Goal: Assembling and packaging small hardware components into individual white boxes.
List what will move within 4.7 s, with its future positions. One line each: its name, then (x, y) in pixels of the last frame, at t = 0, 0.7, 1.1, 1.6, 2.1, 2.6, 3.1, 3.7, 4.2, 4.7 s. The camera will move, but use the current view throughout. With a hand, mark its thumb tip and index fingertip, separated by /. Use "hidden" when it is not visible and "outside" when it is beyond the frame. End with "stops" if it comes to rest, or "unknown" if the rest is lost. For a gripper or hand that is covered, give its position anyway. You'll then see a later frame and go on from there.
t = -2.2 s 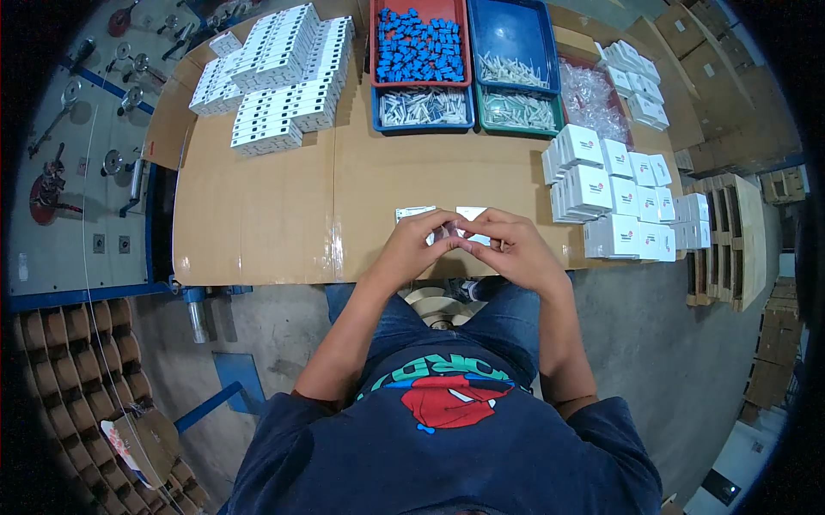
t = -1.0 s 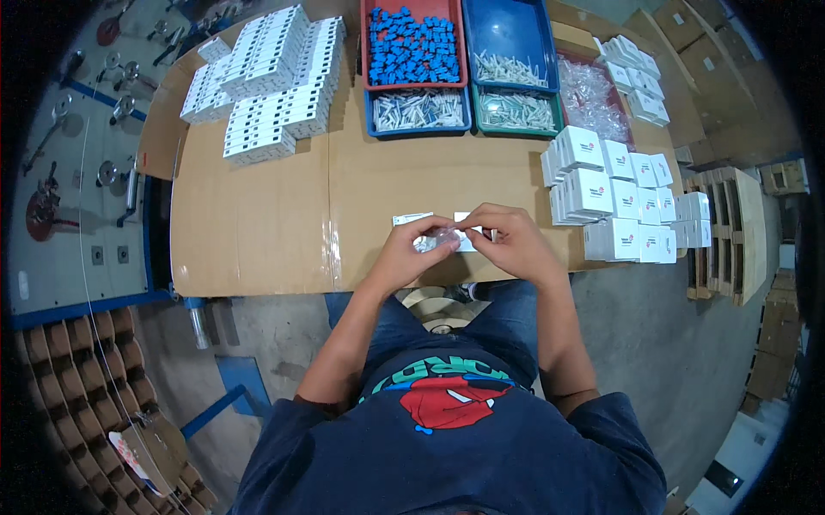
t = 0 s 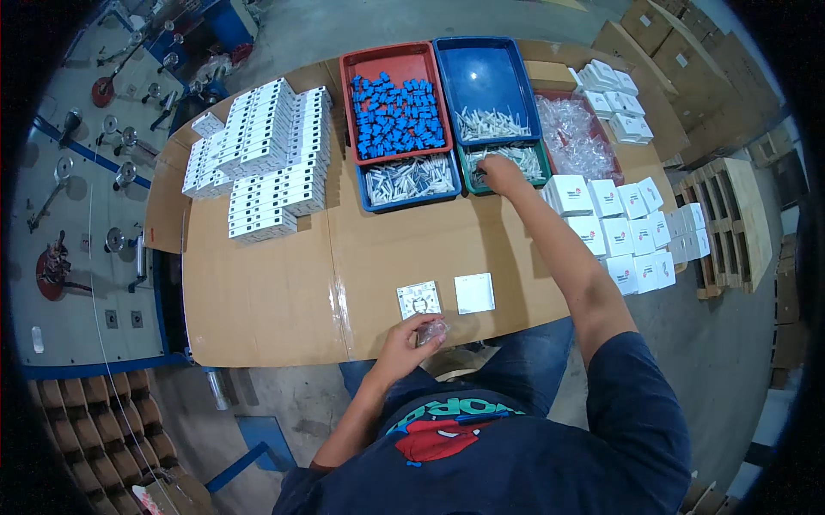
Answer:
small clear plastic bag: (431, 331) (431, 327) (433, 322) (434, 323) (435, 321) (440, 326) (449, 327) (425, 328) (407, 312) (400, 294)
small white wall plug with screw: hidden hidden hidden hidden hidden hidden hidden hidden (388, 181) (408, 268)
left hand: (441, 339)/(440, 319) (439, 334)/(437, 314) (443, 330)/(441, 310) (442, 330)/(440, 311) (446, 328)/(444, 310) (450, 334)/(448, 316) (459, 333)/(457, 315) (437, 334)/(434, 315) (422, 318)/(414, 295) (413, 292)/(395, 270)
right hand: (486, 176)/(481, 169) (489, 165)/(487, 163) (496, 150)/(494, 148) (497, 154)/(495, 143) (483, 188)/(484, 181) (484, 210)/(482, 206) (479, 207)/(478, 201) (381, 199)/(383, 194) (384, 180)/(385, 179) (411, 268)/(410, 261)

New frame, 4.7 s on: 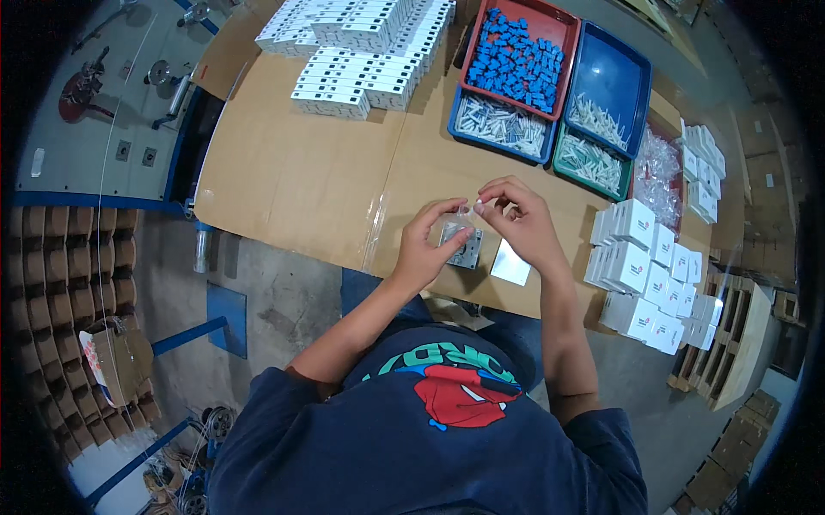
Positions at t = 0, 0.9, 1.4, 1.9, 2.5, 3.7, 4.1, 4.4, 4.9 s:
small clear plastic bag: (455, 228) (453, 235) (457, 236) (459, 237) (464, 235) (469, 245) (466, 241) (463, 244) (461, 249)
small white plastic wall plug: hidden hidden hidden (573, 157) (554, 173) (486, 230) hidden hidden hidden
left hand: (469, 232)/(462, 202) (461, 243)/(459, 217) (465, 245)/(464, 220) (467, 245)/(466, 220) (472, 244)/(471, 219) (483, 254)/(483, 228) (477, 252)/(479, 228) (472, 254)/(474, 231) (470, 260)/(473, 236)
right hand: (482, 208)/(483, 201) (577, 166)/(576, 163) (568, 161)/(570, 160) (572, 162)/(572, 157) (556, 174)/(557, 171) (496, 231)/(492, 230) (539, 188)/(539, 188) (574, 143)/(573, 145) (590, 126)/(588, 124)

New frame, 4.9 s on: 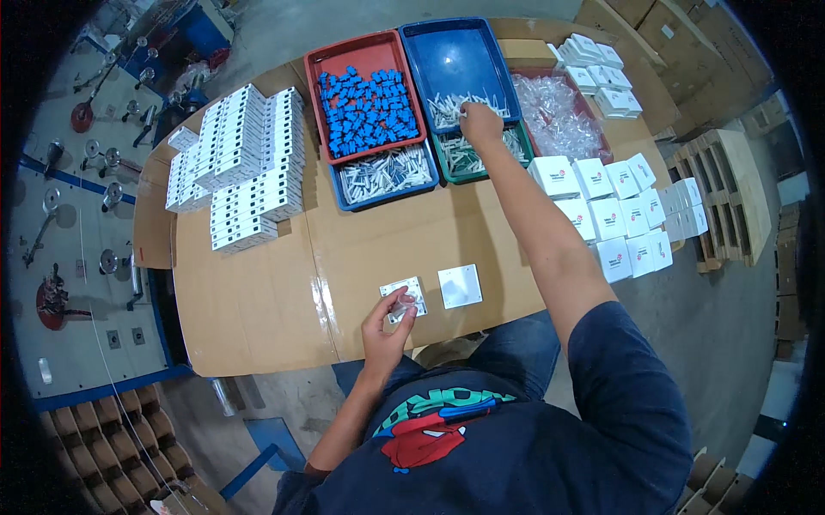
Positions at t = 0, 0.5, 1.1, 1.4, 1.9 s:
small white plastic pin: hidden (464, 110) (434, 168) (405, 251) (395, 297)
right hand: (467, 116)/(465, 114) (463, 114)/(466, 113) (436, 171)/(437, 169) (414, 254)/(414, 247) (405, 302)/(404, 290)

